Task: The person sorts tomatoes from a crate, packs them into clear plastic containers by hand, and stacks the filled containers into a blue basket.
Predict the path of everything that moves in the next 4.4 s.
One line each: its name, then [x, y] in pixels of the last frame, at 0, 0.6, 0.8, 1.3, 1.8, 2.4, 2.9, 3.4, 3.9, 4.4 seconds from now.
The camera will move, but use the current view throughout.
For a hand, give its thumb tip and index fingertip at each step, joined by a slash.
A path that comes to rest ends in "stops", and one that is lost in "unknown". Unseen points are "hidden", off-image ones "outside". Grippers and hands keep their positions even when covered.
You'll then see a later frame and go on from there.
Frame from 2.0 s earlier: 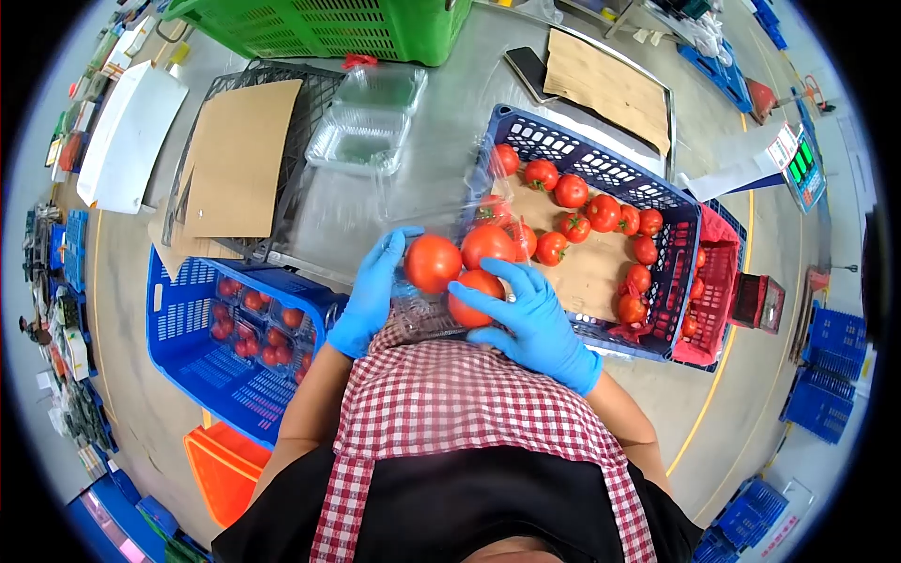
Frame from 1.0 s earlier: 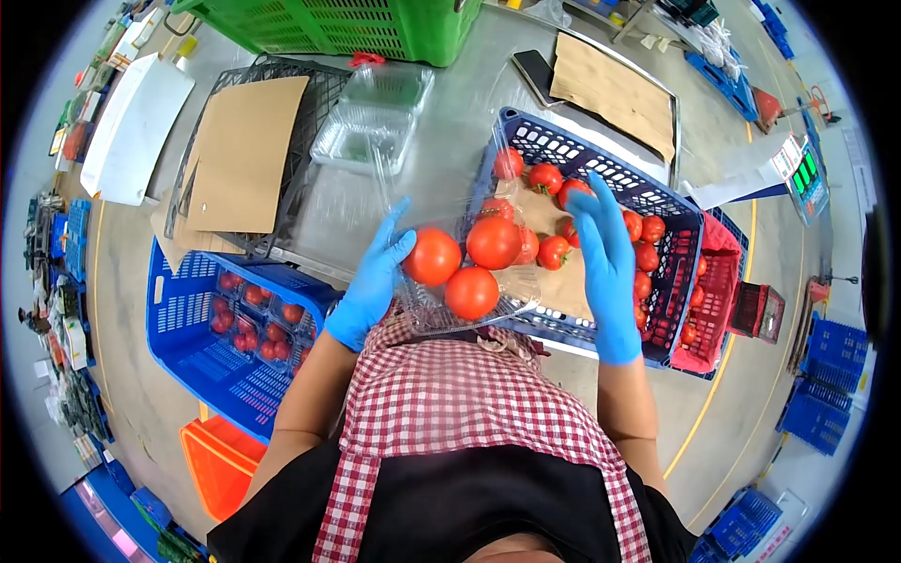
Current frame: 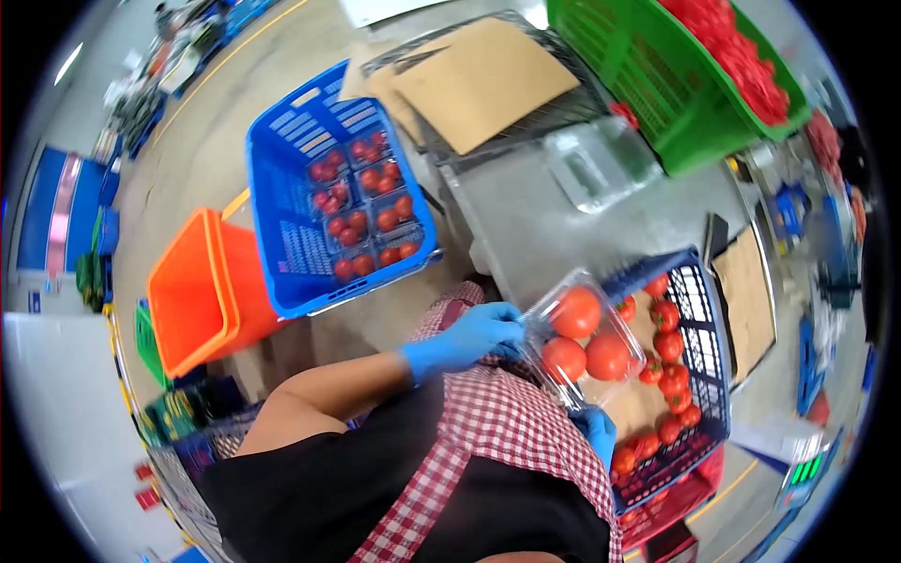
clear plastic clamshell container: [583, 342] [489, 200] [375, 151] [344, 140] stops
red tomato: [574, 312] [470, 185] [363, 147] [332, 143] hidden hidden hidden hidden hidden hidden
red tomato: [608, 356] [528, 199] [408, 138] [356, 131] hidden hidden hidden hidden hidden hidden
red tomato: [563, 359] [482, 230] [382, 173] [354, 145] hidden hidden hidden hidden hidden hidden
red tomato with yellow patch: [673, 380] [673, 380] [673, 380] [673, 380] [673, 380] [673, 380] [666, 384] [670, 404] [596, 325] [623, 369]
clear plastic clamshell container: [587, 169] [587, 169] [587, 169] [587, 169] [587, 169] [587, 169] [595, 165] [659, 192] [637, 355] [641, 359]
left hand: [522, 335]/[526, 328] [424, 227]/[427, 225] [342, 198]/[346, 192] [336, 163]/[336, 165] [316, 128]/[311, 131] [577, 130]/[573, 126] [569, 119]/[561, 117] [598, 188]/[612, 165] [659, 294]/[662, 284] [659, 305]/[659, 285]
right hand: [579, 415]/[572, 409] [537, 272]/[526, 272] [416, 179]/[421, 183] [452, 246]/[460, 247] [502, 323]/[510, 321] [645, 484]/[645, 465] [689, 409]/[715, 386] [720, 441]/[723, 402] [647, 376]/[693, 322] [699, 431]/[687, 348]

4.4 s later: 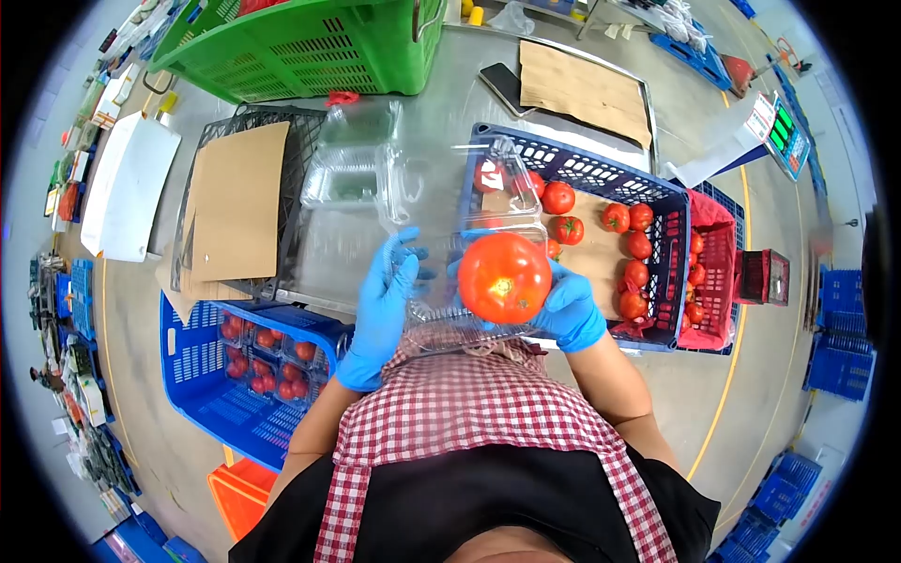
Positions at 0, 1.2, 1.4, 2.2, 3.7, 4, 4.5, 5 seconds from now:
clear plastic clamshell container: [465, 289] [275, 337] [289, 330] [334, 291] [399, 295] [375, 307] [379, 304] [404, 318]
orange-red tomato: hidden hidden hidden [482, 272] [394, 318] [346, 312] [347, 309] [370, 314]
red tomato: [558, 198] [558, 198] [558, 198] [558, 198] [558, 198] [558, 198] [545, 207] [436, 306]
left hand: [413, 256]/[413, 232] [235, 365]/[238, 350] [245, 356]/[247, 342] [279, 305]/[281, 288] [337, 296]/[362, 283] [305, 295]/[334, 284] [305, 294]/[335, 287] [337, 287]/[366, 285]

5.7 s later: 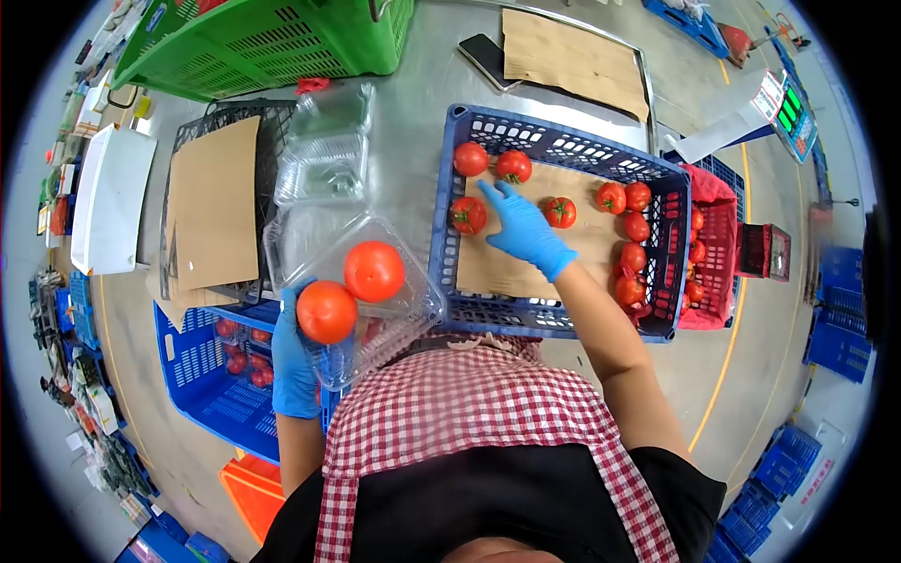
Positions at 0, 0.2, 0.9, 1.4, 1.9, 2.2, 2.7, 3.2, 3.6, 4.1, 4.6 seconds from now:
clear plastic clamshell container: [366, 303] [375, 299] [406, 290] [419, 306] [422, 293] [414, 291] [443, 298] [439, 294] [336, 322] [284, 391] [295, 378]
orange-red tomato: [327, 311] [337, 311] [368, 292] [391, 297] [391, 282] [386, 284] [411, 280] [406, 280] [310, 323] [278, 403] hidden
red tomato: [374, 270] [385, 271] [423, 257] [442, 271] [444, 256] [439, 263] [471, 282] [465, 277] [346, 295] [285, 378] hidden
red tomato: hidden hidden [543, 244] [431, 329] [427, 315] [430, 312] [444, 322] [442, 318] [353, 335] [294, 396] hidden
left hand: [290, 290]/[316, 280] [298, 290]/[323, 280] [327, 270]/[354, 264] [359, 274]/[379, 267] [357, 262]/[377, 252] [356, 272]/[358, 238] [384, 334]/[382, 318] [381, 334]/[386, 331] [317, 369]/[323, 359] [296, 416]/[297, 417] [281, 389]/[284, 388]
right hand: [492, 235]/[479, 184] [481, 225]/[478, 170] [554, 284]/[522, 214] [443, 348]/[423, 303] [450, 338]/[423, 300] [508, 244]/[484, 250] [501, 339]/[496, 331] [500, 331]/[492, 337] [401, 349]/[396, 345] [318, 356]/[318, 343] [451, 319]/[447, 306]

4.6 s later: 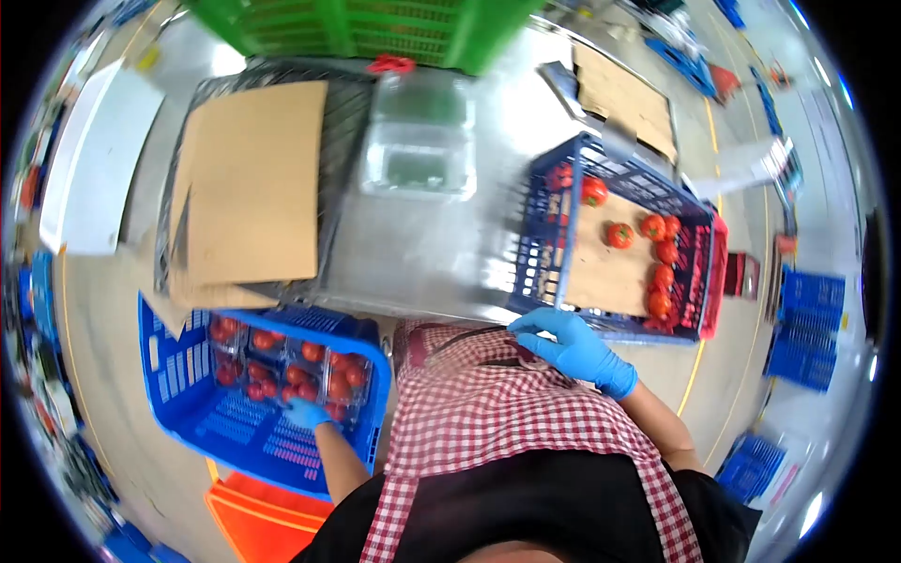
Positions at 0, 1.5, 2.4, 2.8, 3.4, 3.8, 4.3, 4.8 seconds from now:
clear plastic clamshell container: [418, 162] [446, 152] [596, 279] [526, 272] [555, 266] [586, 295] [600, 289] [582, 287]
red tomato: [659, 304] [661, 309] [684, 291] [655, 314] stops
red tomato: [505, 228] [505, 228] [505, 228] [505, 228] [569, 231] [529, 281] [433, 292] [429, 298]
left hand: [289, 391]/[291, 390] [332, 174]/[337, 179] [520, 261]/[491, 214] [433, 280]/[409, 246] [467, 268]/[443, 234] [526, 259]/[517, 243] [513, 275]/[505, 257] [495, 266]/[503, 264]
right hand: [523, 340]/[516, 327] [662, 307]/[659, 297] [681, 323]/[677, 268] [636, 299]/[634, 273] [644, 223]/[609, 222] [626, 309]/[612, 253] [542, 326]/[552, 265] [670, 207]/[682, 201]

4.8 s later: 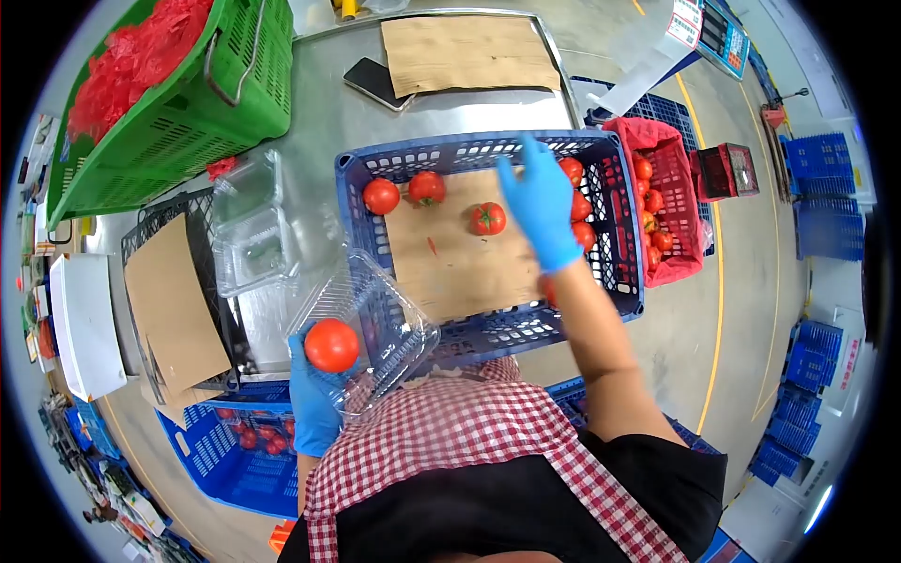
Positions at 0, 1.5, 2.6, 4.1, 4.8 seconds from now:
clear plastic clamshell container: [366, 335] [364, 367] [358, 351] [361, 360] [363, 361]
red tomato: [331, 345] [339, 370] [322, 359] [339, 350] [335, 354]
orange-red tomato: hidden [371, 360] [364, 323] [369, 331] [373, 340]
red tomato: [425, 189] [425, 189] [430, 243] [370, 386] [372, 381]
left hand: [292, 340]/[318, 324] [301, 360]/[324, 346] [280, 346]/[301, 336] [298, 344]/[318, 332] [287, 352]/[311, 328]
right hand: [499, 172]/[519, 154] [395, 369]/[358, 339] [429, 271]/[426, 187] [398, 396]/[356, 386] [395, 251]/[364, 257]

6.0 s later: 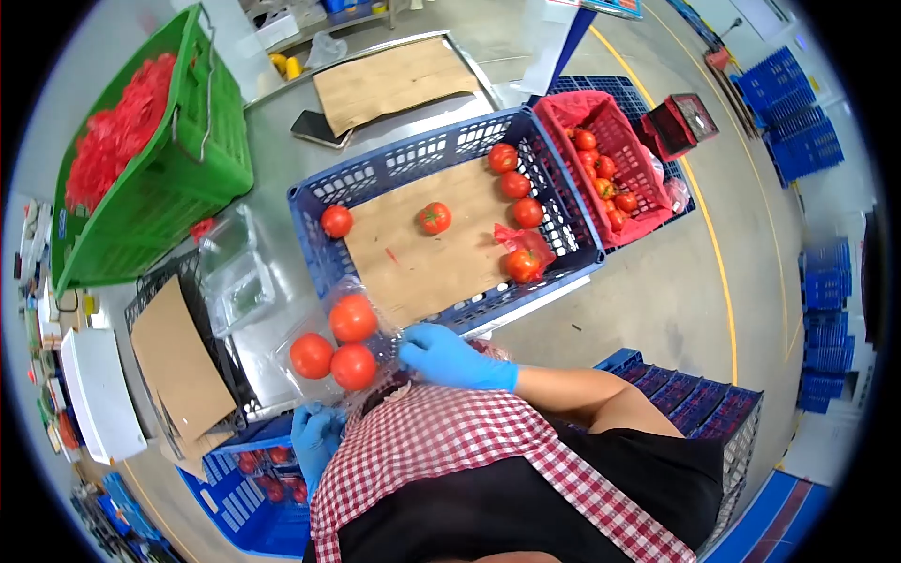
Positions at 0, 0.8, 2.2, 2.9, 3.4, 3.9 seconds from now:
clear plastic clamshell container: [338, 345] [625, 145] [614, 179] [621, 169] [580, 130] [444, 268]
red tomato: [311, 355] [620, 128] hidden hidden [555, 107] [411, 258]
orange-red tomato: [352, 318] [648, 154] hidden hidden [606, 125] [462, 247]
red tomato: [353, 366] [622, 155] hidden hidden [577, 147] [454, 295]
left hand: [328, 413]/[319, 408] [357, 290]/[353, 275] [374, 294]/[374, 288] [375, 295]/[379, 289] [492, 208]/[464, 184] [405, 303]/[409, 270]
right hand: [400, 348]/[403, 355] [638, 187]/[628, 187] [617, 197]/[596, 202] [600, 188]/[605, 191] [630, 178]/[616, 170] [616, 154]/[613, 148]

